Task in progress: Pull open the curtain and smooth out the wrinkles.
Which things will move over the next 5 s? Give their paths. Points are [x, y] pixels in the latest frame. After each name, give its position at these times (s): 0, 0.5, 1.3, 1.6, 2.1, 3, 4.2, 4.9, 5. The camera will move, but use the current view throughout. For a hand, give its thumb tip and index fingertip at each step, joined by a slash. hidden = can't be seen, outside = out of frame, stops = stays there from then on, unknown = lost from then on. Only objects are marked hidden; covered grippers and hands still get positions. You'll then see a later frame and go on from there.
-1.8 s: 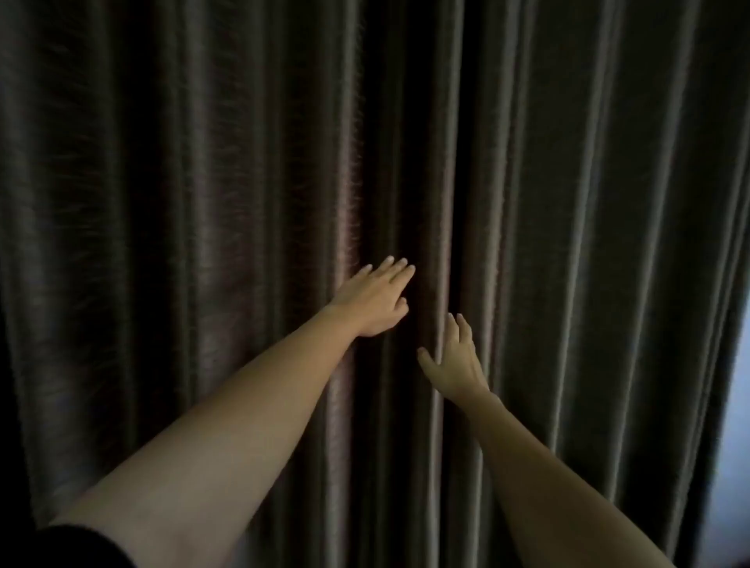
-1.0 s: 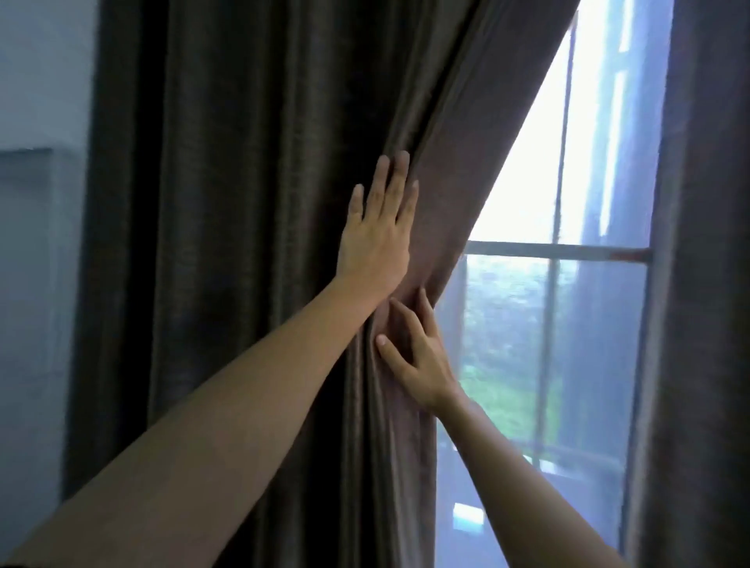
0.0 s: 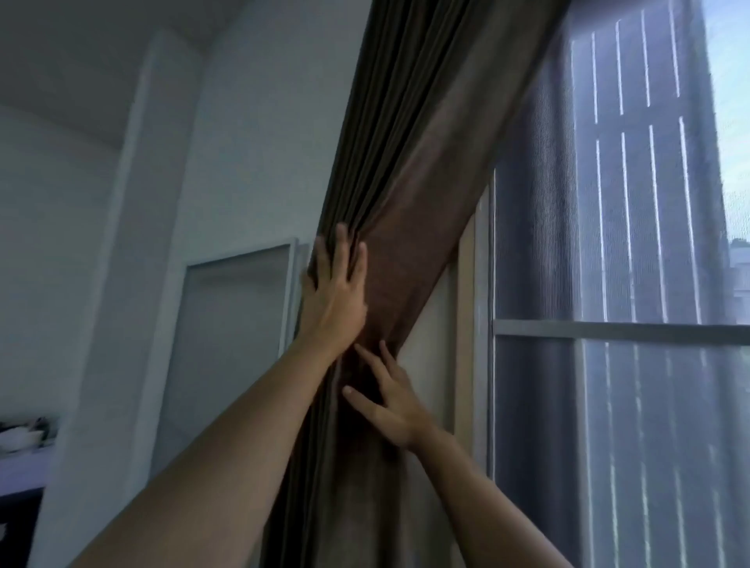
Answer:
brown pleated curtain panel: [387, 269] [363, 264] [429, 254] [533, 258] [533, 258] hidden hidden hidden hidden
left hand: [362, 293]/[362, 238] [326, 320]/[322, 319] [422, 276]/[402, 210] outside unknown
right hand: [346, 383]/[355, 342] [339, 262]/[359, 230] [484, 260]/[471, 234] outside unknown

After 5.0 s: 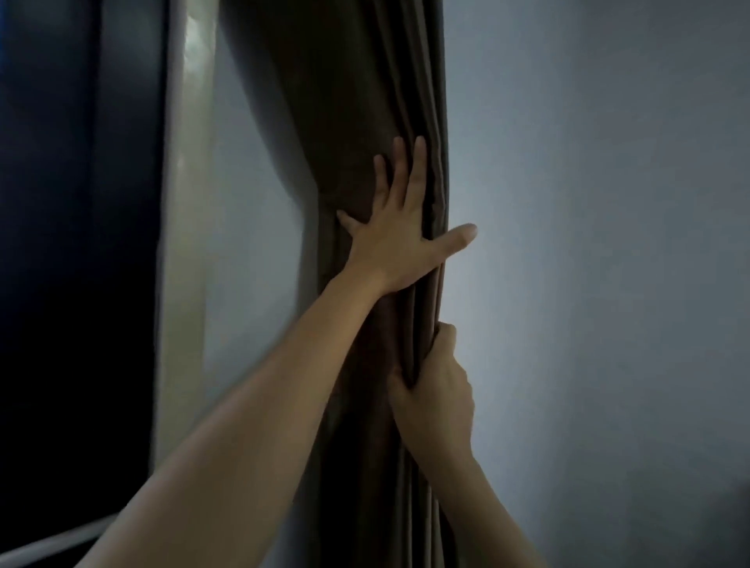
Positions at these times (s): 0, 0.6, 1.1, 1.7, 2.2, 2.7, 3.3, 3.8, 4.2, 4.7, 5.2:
brown pleated curtain panel: [387, 287] [301, 337] outside outside outside outside outside outside outside outside outside
left hand: [477, 224]/[422, 138] [306, 292]/[188, 118] unknown
right hand: [390, 361]/[414, 341] [363, 445]/[366, 350] [313, 458]/[194, 370] outside outside outside outside outside outside outside outside

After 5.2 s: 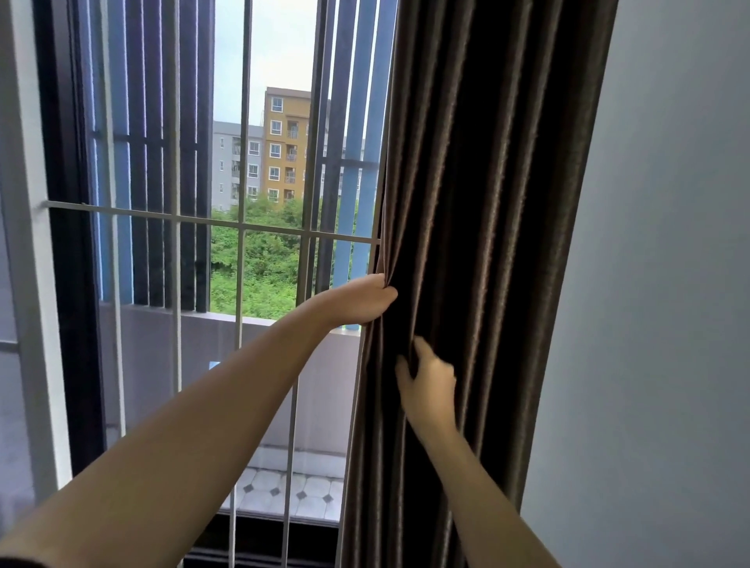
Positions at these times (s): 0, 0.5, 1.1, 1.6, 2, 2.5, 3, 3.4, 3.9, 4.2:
brown pleated curtain panel: [475, 281] [479, 284] [482, 290] [486, 293] [485, 301] [485, 300] [487, 309] [458, 311] [453, 308] [456, 295]
left hand: [387, 294]/[380, 297] [427, 302]/[417, 310] [414, 299]/[407, 306] [444, 307]/[437, 312] [433, 307]/[428, 313] [436, 306]/[440, 311] [445, 309]/[439, 314] [445, 309]/[439, 311] [446, 311]/[444, 314] [443, 319]/[432, 316]
right hand: [406, 354]/[406, 337] [386, 400]/[385, 377] [434, 350]/[440, 326] [411, 412]/[408, 385] [468, 341]/[512, 309] [424, 411]/[427, 379] [496, 350]/[534, 320] [469, 376]/[462, 332] [428, 414]/[420, 367] [445, 375]/[436, 355]

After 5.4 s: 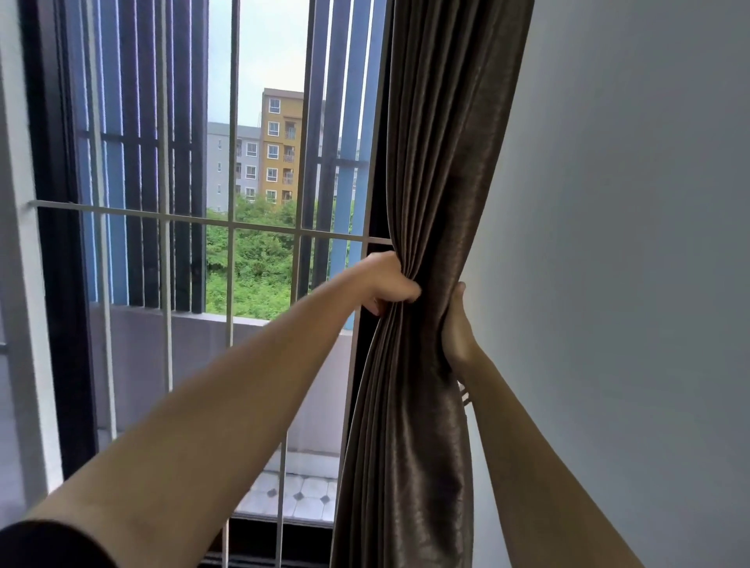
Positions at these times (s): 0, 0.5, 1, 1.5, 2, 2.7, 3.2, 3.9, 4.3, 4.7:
brown pleated curtain panel: [428, 275] [436, 277] [504, 322] [576, 337] [529, 334] [457, 338] [480, 340] [478, 344] [451, 335] [446, 314]
brown fabric curtain tieback: [459, 438] [459, 438] [456, 482] [453, 515] [413, 475] [360, 485] [337, 469] [340, 457] [435, 514] [490, 464]
left hand: [407, 294]/[406, 294] [424, 295]/[426, 289] [431, 354]/[432, 366] [464, 433]/[451, 432] [435, 427]/[424, 440] [402, 422]/[392, 420] [384, 431]/[368, 417] [388, 433]/[368, 435] [462, 445]/[458, 452] [468, 426]/[471, 433]
right hand: [458, 285]/[416, 282] [362, 348]/[403, 315] [472, 383]/[477, 361] [545, 381]/[545, 370] [500, 372]/[500, 357] [431, 371]/[441, 348] [454, 375]/[457, 361] [448, 373]/[454, 355] [422, 365]/[436, 331] [417, 335]/[426, 311]

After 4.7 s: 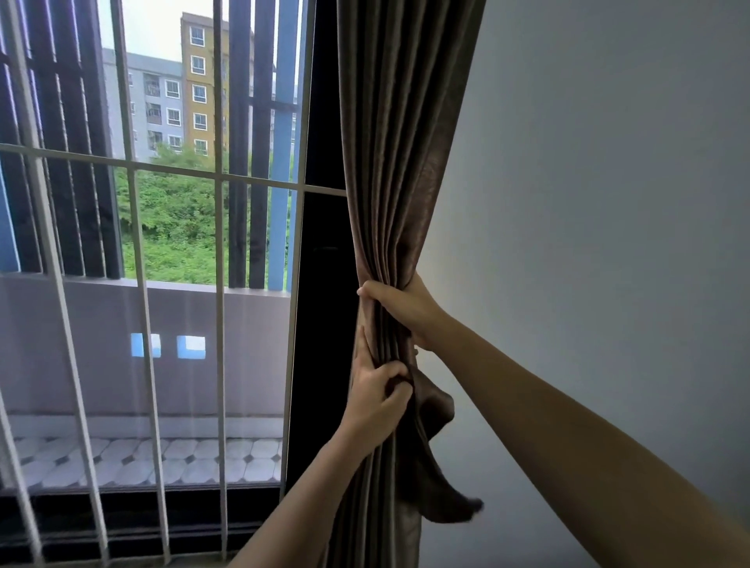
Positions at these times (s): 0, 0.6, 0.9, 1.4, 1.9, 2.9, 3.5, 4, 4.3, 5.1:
brown pleated curtain panel: [389, 269] [387, 265] [382, 255] [386, 263] [405, 257] [389, 259] [380, 264] [379, 261] [386, 263] [378, 265]
brown fabric curtain tieback: [431, 416] [436, 395] [419, 402] [421, 400] [400, 393] [385, 395] [370, 388] [373, 371] [365, 350] [372, 365]
left hand: [410, 381]/[413, 387] [425, 369]/[369, 333] [412, 345]/[363, 331] [405, 350]/[365, 338] [391, 379]/[375, 334] [350, 351]/[346, 352] [317, 351]/[302, 353] [318, 363]/[303, 367] [325, 345]/[313, 348] [307, 357]/[285, 361]
right hand: [358, 292]/[368, 267] [357, 291]/[367, 268] [355, 284]/[359, 273] [414, 380]/[417, 366] [425, 325]/[397, 332] [372, 385]/[389, 331] [360, 375]/[380, 329] [353, 384]/[372, 351] [362, 352]/[381, 327] [367, 372]/[385, 330]

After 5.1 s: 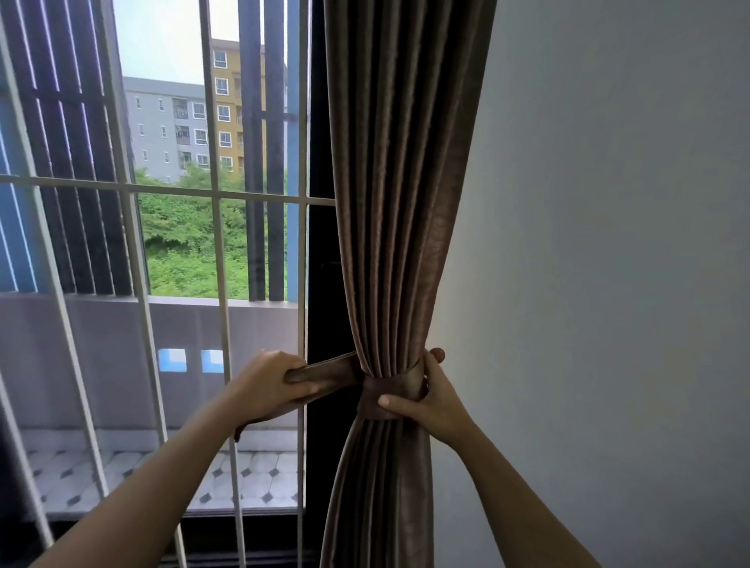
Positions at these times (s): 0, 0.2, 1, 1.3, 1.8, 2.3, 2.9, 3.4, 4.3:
brown pleated curtain panel: [390, 281] [392, 294] [391, 293] [391, 290] [367, 295] [366, 304] [371, 305] [380, 288] [398, 332]
brown fabric curtain tieback: [387, 392] [389, 399] [412, 393] [427, 396] [407, 388] [395, 388] [396, 397] [390, 403] [397, 403]
left hand: [316, 385]/[292, 390] [300, 400]/[279, 405] [415, 409]/[426, 421] [423, 406]/[431, 394] [383, 405]/[395, 379] [368, 397]/[387, 375] [380, 409]/[391, 387] [383, 422]/[364, 387] [370, 469]/[365, 473]
right hand: [381, 402]/[400, 352] [391, 420]/[415, 366] [427, 477]/[428, 408] [467, 408]/[463, 395] [451, 380]/[443, 377] [436, 379]/[440, 370] [428, 385]/[422, 384] [427, 390]/[425, 379] [396, 454]/[416, 474]

